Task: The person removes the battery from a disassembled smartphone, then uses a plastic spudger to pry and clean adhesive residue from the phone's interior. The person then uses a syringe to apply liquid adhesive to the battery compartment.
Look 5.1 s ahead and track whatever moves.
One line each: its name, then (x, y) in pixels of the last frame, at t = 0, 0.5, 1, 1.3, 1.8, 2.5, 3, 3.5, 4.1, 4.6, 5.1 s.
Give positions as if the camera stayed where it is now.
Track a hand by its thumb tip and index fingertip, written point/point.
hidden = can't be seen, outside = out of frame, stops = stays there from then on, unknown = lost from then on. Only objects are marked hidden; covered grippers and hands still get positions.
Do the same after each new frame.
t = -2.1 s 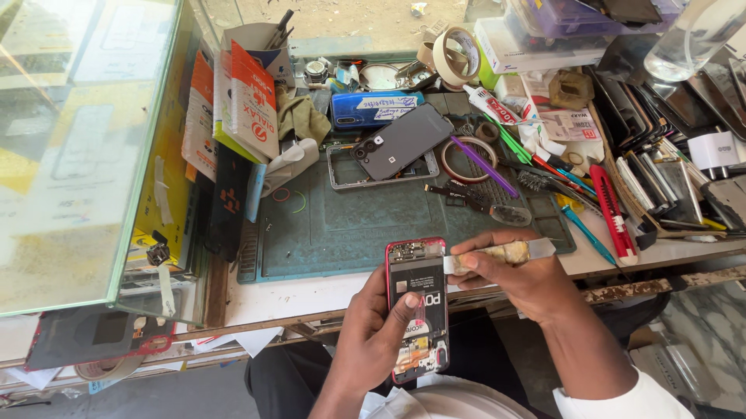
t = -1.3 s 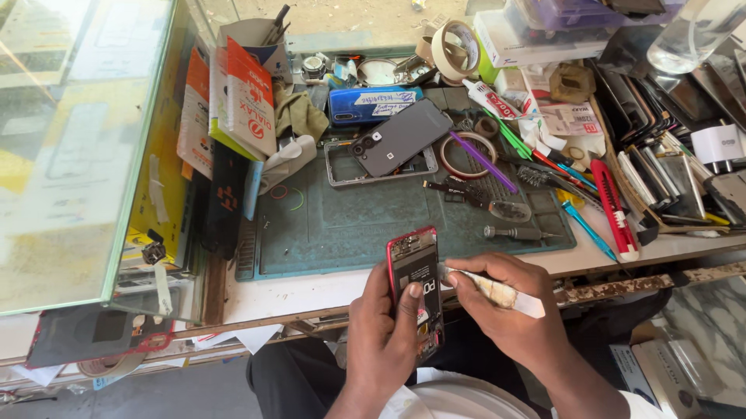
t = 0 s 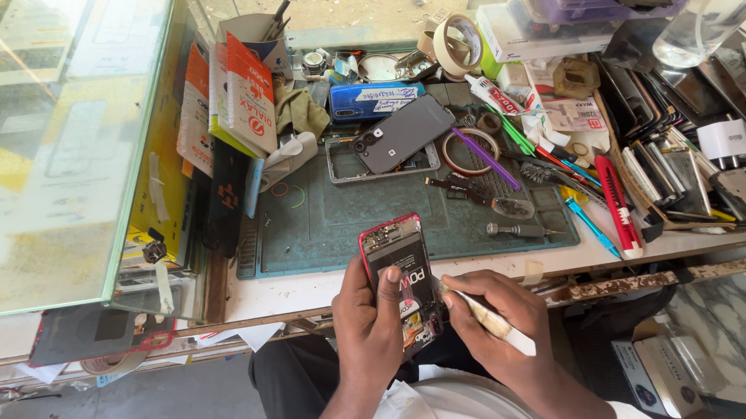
red opened smartphone: (401, 287) (408, 307) (405, 298) (402, 296) (402, 302) (407, 310) (410, 317) (415, 319) (427, 330) (421, 325) (427, 349)
black POWER phone battery: (402, 277) (408, 298) (405, 290) (403, 288) (398, 291) (404, 302) (405, 309) (412, 312) (422, 320) (409, 315) (450, 277)
flat pry tool with taped handle: (487, 319) (497, 294) (495, 295) (498, 302) (484, 292) (490, 298) (486, 301) (541, 299) (487, 312) (508, 293) (506, 284)
left hand: (395, 269)/(400, 256) (391, 274)/(407, 256) (385, 268)/(400, 247) (394, 269)/(375, 229) (434, 303)/(361, 220) (448, 340)/(364, 221) (436, 344)/(374, 226) (436, 343)/(378, 231) (447, 362)/(401, 240) (425, 363)/(385, 234) (366, 281)/(417, 255)
right hand: (450, 302)/(450, 281) (470, 299)/(455, 292) (463, 295)/(450, 289) (463, 302)/(451, 289) (464, 297)/(447, 286) (470, 305)/(449, 296) (466, 308)/(446, 299) (496, 296)/(476, 301) (451, 329)/(442, 307) (449, 315)/(455, 269) (465, 277)/(461, 263)

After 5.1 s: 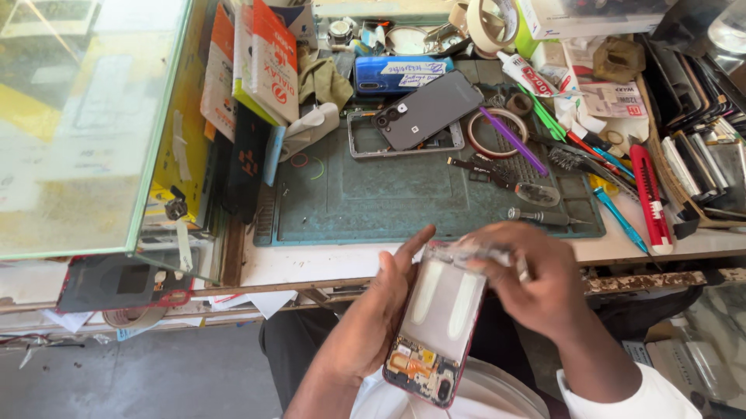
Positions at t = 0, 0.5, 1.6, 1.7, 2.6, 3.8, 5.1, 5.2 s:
red opened smartphone: (436, 324) (387, 293) (361, 298) (374, 299) (429, 288) (426, 261) (414, 268) (412, 269)
black POWER phone battery: (466, 254) (475, 198) (549, 132) (538, 128) (506, 132) stops
flat pry tool with taped handle: (522, 267) (526, 218) hidden hidden (512, 238) (541, 277) (519, 294) (516, 296)
left hand: (381, 252)/(432, 233) (359, 251)/(366, 208) (345, 271)/(336, 217) (359, 268)/(349, 217) (405, 219)/(413, 192) (362, 252)/(367, 224) (385, 269)/(338, 204) (383, 267)/(336, 203)
right hand: (480, 257)/(477, 243) (482, 216)/(479, 204) (552, 148)/(575, 119) (539, 134)/(557, 111) (475, 249)/(464, 237) (509, 274)/(489, 273) (478, 312)/(475, 283) (474, 317)/(473, 287)

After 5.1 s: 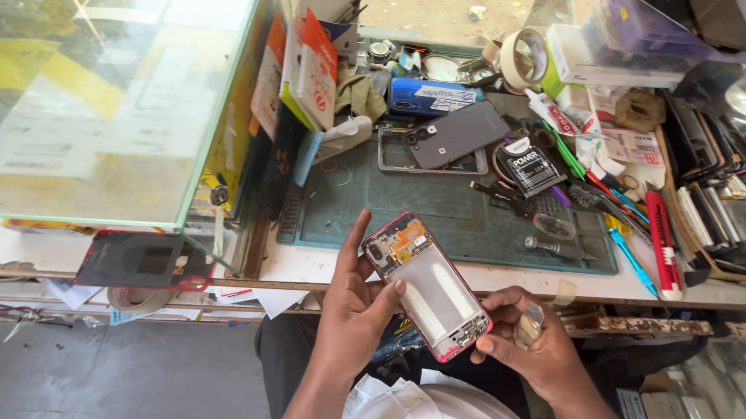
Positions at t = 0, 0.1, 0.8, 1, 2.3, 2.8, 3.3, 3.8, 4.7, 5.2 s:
red opened smartphone: (428, 286) (426, 288) (436, 304) (437, 304) (443, 311) stops
left hand: (402, 284)/(363, 215) (400, 281)/(360, 213) (412, 291)/(387, 225) (413, 290)/(392, 227) (421, 293)/(400, 231) (424, 294)/(399, 230) (424, 293)/(405, 234) stops
right hand: (485, 339)/(484, 310) (481, 344)/(482, 313) (476, 335)/(470, 306) (475, 336)/(472, 309) stops

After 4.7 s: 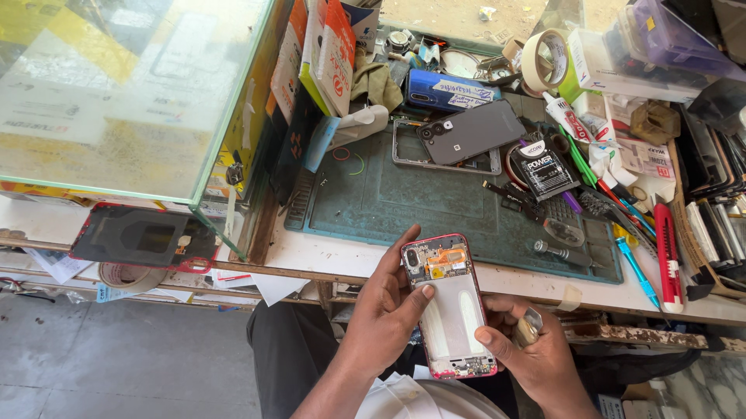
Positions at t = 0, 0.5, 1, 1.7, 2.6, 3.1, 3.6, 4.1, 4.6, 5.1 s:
red opened smartphone: (449, 306) (448, 308) (446, 308) (449, 310) (461, 321) stops
flat pry tool with taped handle: (527, 328) (527, 328) (525, 327) (525, 324) (529, 309) (527, 301) (542, 301) (545, 300) (544, 293) (534, 292)
left hand: (433, 287)/(416, 228) (433, 288)/(415, 229) (433, 290)/(415, 229) (431, 291)/(413, 230) (453, 316)/(434, 240) (455, 319)/(439, 244) stops
right hand: (481, 331)/(478, 309) (482, 331)/(479, 311) (482, 331)/(478, 311) (485, 323)/(476, 306) (483, 298)/(488, 281) (484, 300)/(496, 297) (493, 301)/(500, 300) (497, 303)/(503, 298) (502, 292)/(493, 284) (489, 302)/(490, 284)

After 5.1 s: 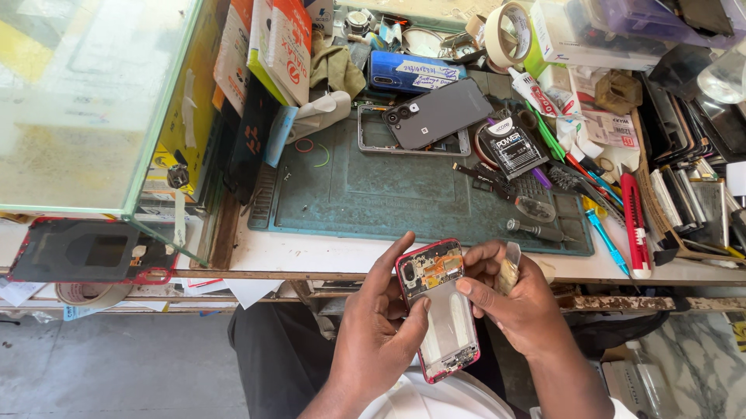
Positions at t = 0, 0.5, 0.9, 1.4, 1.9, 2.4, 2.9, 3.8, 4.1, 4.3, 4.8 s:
red opened smartphone: (438, 310) (437, 308) (438, 309) (439, 309) (437, 307) (439, 310) (441, 311) (429, 310) (431, 312) (426, 318) (414, 331)
flat pry tool with taped handle: (508, 270) (509, 275) (510, 270) (506, 281) (505, 273) (505, 277) (512, 280) (512, 285) (515, 283) (509, 283) (499, 284)
left hand: (425, 304)/(407, 233) (423, 304)/(407, 232) (426, 305)/(408, 234) (427, 307)/(411, 236) (423, 304)/(406, 236) (426, 307)/(411, 238) (427, 301)/(409, 241) (439, 306)/(391, 236) (419, 302)/(393, 233) (410, 307)/(402, 237) (374, 288)/(457, 293)
right hand: (464, 285)/(465, 265) (466, 292)/(466, 263) (470, 281)/(468, 265) (461, 285)/(465, 262) (471, 276)/(464, 264) (465, 282)/(463, 265) (466, 282)/(461, 258) (463, 291)/(461, 260) (471, 283)/(462, 261) (463, 288)/(460, 249) (448, 295)/(452, 254)

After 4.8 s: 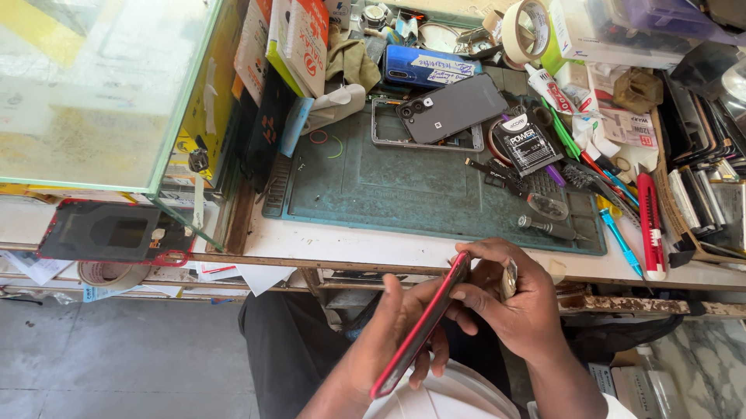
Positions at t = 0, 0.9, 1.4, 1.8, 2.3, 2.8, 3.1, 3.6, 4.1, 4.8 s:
red opened smartphone: (422, 325) (419, 321) (429, 327) (435, 320) (426, 317) (425, 315) (425, 310) (426, 310) (423, 313) (417, 322)
flat pry tool with taped handle: (509, 280) (513, 287) (507, 293) (508, 293) (538, 278) (535, 244) (523, 247) (510, 257) (507, 265) (503, 270)
left hand: (383, 279)/(466, 289) (405, 278)/(447, 262) (433, 303)/(438, 254) (470, 332)/(412, 237) (441, 299)/(428, 268) (433, 290)/(417, 259) (433, 288)/(418, 258) (433, 288)/(418, 254) (431, 292)/(418, 256) (430, 299)/(422, 262)
right hand: (457, 291)/(462, 250) (459, 299)/(467, 248) (451, 307)/(464, 246) (469, 301)/(463, 268) (542, 256)/(502, 252) (557, 237)/(520, 224) (491, 247)/(494, 223) (475, 254)/(478, 235) (470, 259)/(473, 245) (460, 264)/(459, 249)

